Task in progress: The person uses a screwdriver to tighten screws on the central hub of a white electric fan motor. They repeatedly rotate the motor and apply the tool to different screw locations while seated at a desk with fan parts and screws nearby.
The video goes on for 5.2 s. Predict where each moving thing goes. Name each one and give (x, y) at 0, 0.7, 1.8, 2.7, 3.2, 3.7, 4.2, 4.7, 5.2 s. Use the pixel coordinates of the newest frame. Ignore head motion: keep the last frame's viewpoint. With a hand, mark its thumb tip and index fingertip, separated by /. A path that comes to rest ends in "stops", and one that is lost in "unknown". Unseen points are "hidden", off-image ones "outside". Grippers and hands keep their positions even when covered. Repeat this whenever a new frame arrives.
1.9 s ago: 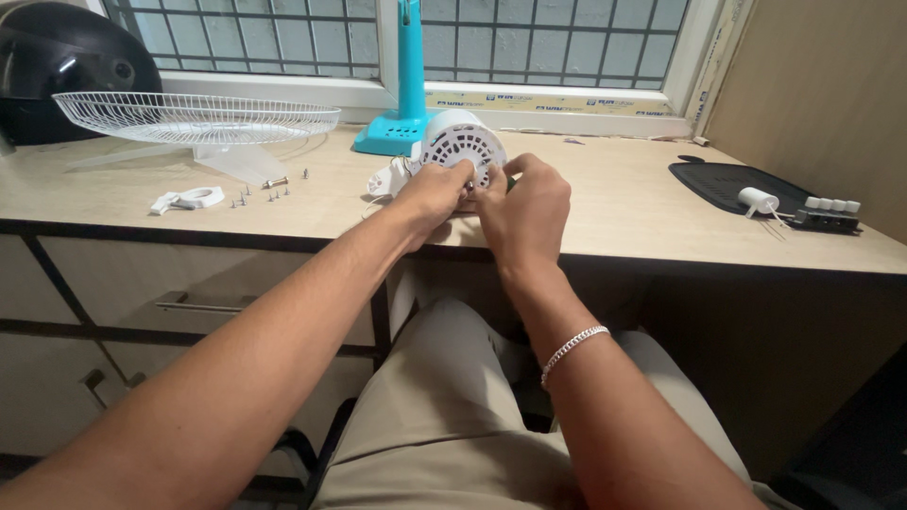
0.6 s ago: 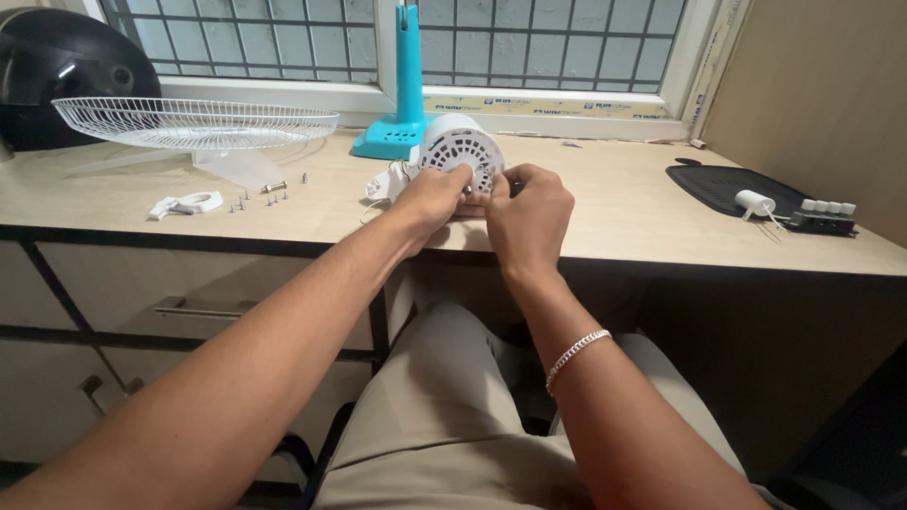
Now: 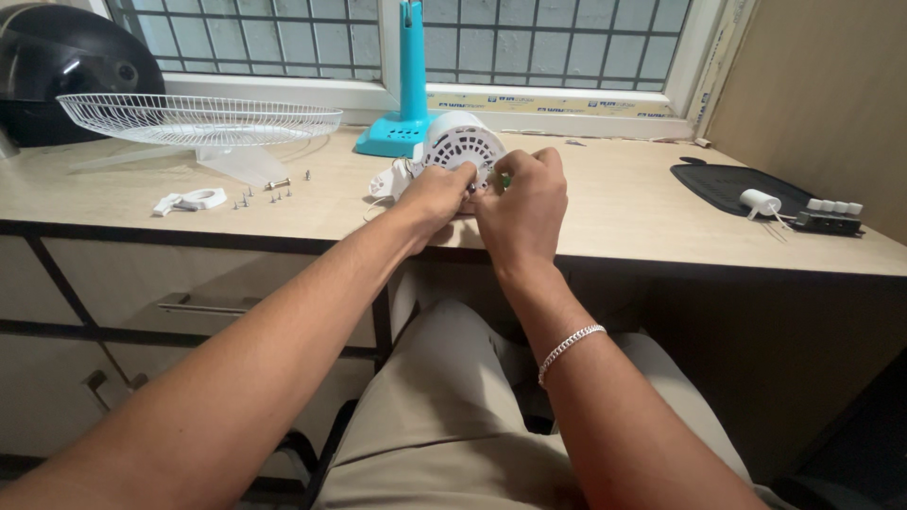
left hand: (471, 169)/(478, 198) (470, 169)/(479, 195) (472, 168)/(485, 189) (472, 171)/(480, 194) (471, 167)/(484, 189) (471, 168)/(485, 189) (471, 165)/(485, 189) (475, 166)/(488, 191) (481, 161)/(492, 186)

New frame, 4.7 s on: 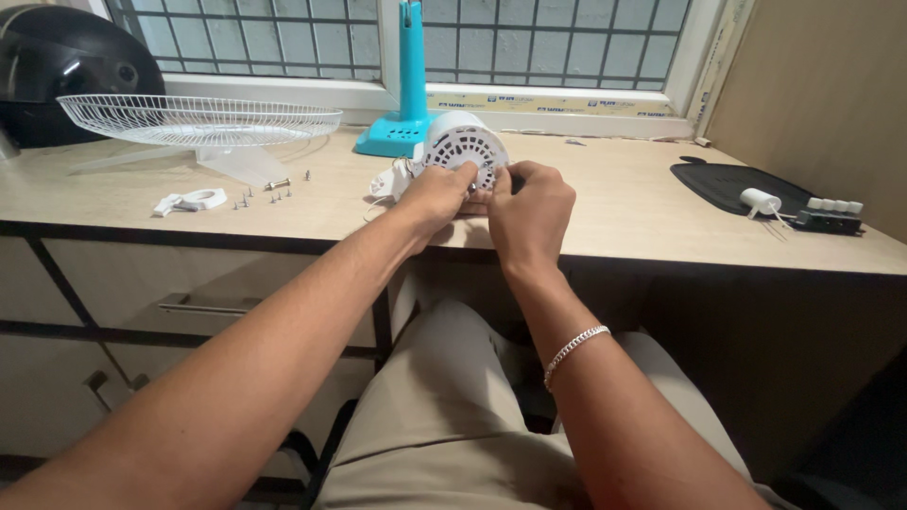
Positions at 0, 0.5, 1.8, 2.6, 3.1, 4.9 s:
left hand: (475, 165)/(488, 191) (480, 161)/(492, 186) (472, 165)/(482, 191) (475, 165)/(485, 193) (470, 168)/(466, 189) (832, 45)/(703, 63)
right hand: (500, 168)/(508, 169) (494, 169)/(500, 170) (497, 164)/(502, 184) (497, 177)/(502, 173) (506, 172)/(512, 185) (525, 205)/(522, 211)

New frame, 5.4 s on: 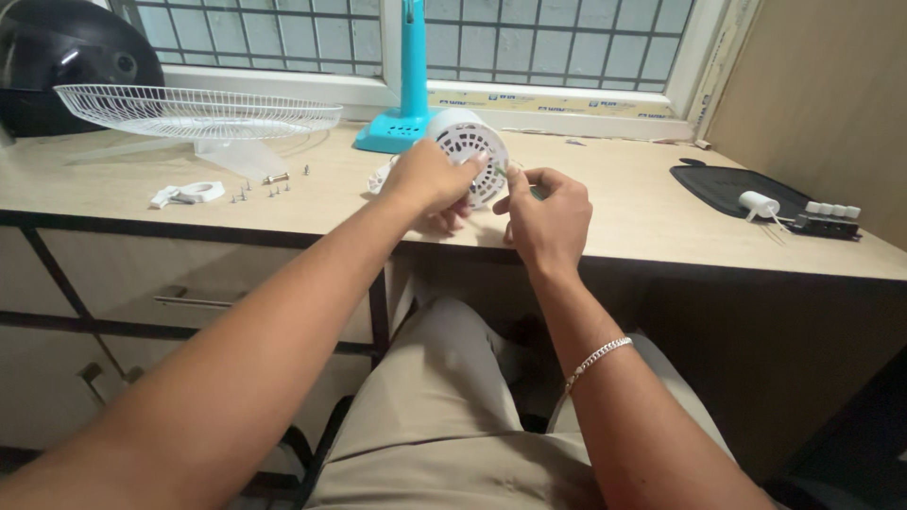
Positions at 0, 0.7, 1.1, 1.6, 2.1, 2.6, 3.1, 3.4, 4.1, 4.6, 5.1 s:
green-handled screwdriver: (527, 186) (521, 185) (522, 175) (517, 175) (522, 177) (529, 179) (534, 180) (538, 176) (545, 169) (544, 168) (556, 172)
left hand: (481, 160)/(462, 199) (480, 167)/(477, 203) (487, 165)/(487, 210) (485, 164)/(488, 207) (483, 166)/(490, 208) (483, 164)/(491, 209) (481, 166)/(489, 210) (478, 166)/(486, 206) (478, 177)/(476, 203) (478, 172)/(485, 206) (493, 164)/(480, 198)
right hand: (509, 165)/(505, 187) (521, 167)/(504, 187) (515, 160)/(514, 174) (504, 169)/(506, 173) (513, 176)/(513, 172) (508, 166)/(518, 173) (513, 170)/(519, 166) (527, 160)/(533, 166) (541, 155)/(539, 166) (537, 152)/(538, 170) (550, 166)/(545, 168)

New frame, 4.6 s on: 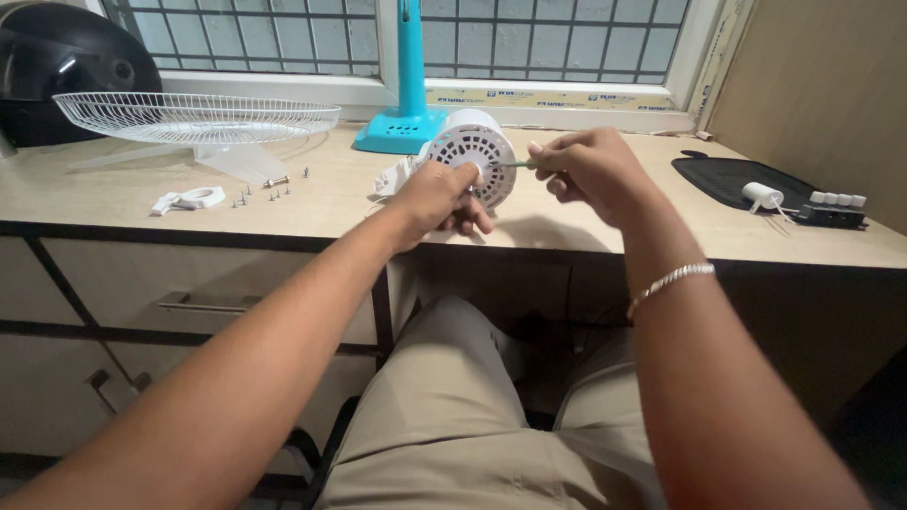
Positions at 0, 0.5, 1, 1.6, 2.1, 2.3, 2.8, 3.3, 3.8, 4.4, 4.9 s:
green-handled screwdriver: (541, 164) (554, 168) (562, 176) (573, 165) (562, 160) (568, 165) (562, 167) (551, 172) stops
left hand: (475, 170)/(483, 204) (490, 162)/(477, 197) (477, 205)/(493, 180) (491, 184)/(492, 181) (510, 180)/(514, 171) (506, 182)/(509, 170) (494, 184)/(499, 163) (501, 182)/(487, 127) stops
right hand: (534, 148)/(536, 166) (548, 163)/(543, 165) (534, 172)/(535, 169) (565, 148)/(555, 155) (554, 149)/(543, 153) (559, 149)/(547, 157) (548, 157)/(548, 161) (537, 162)/(537, 167) (541, 155)/(528, 179) (543, 153)/(530, 177) (533, 154)/(527, 170)

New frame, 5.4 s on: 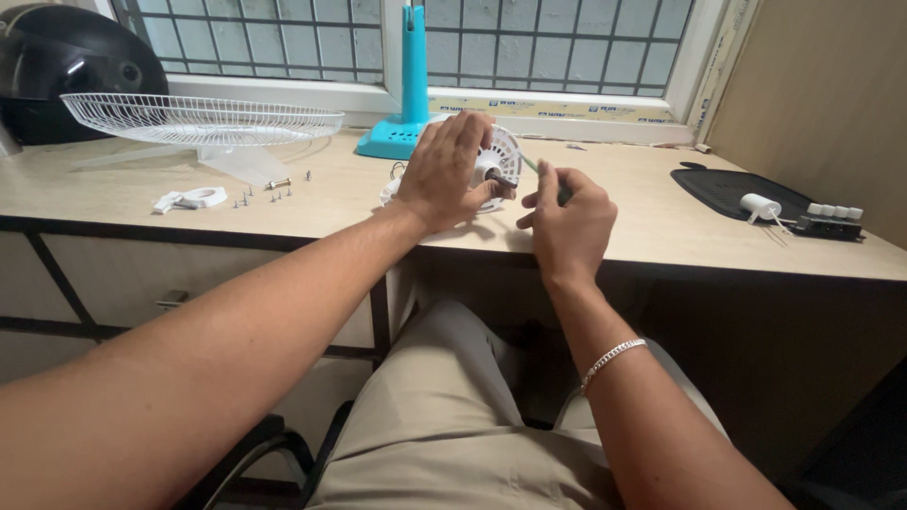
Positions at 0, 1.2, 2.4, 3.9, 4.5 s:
green-handled screwdriver: (550, 180) (549, 183) (540, 185) (548, 158) (554, 165)
left hand: (501, 190)/(489, 132) (490, 192)/(465, 127) (478, 196)/(458, 128) (483, 200)/(463, 130) (488, 198)/(463, 131)
right hand: (538, 163)/(531, 179) (539, 165)/(532, 186) (537, 167)/(530, 192) (550, 139)/(539, 161) (528, 161)/(524, 172)

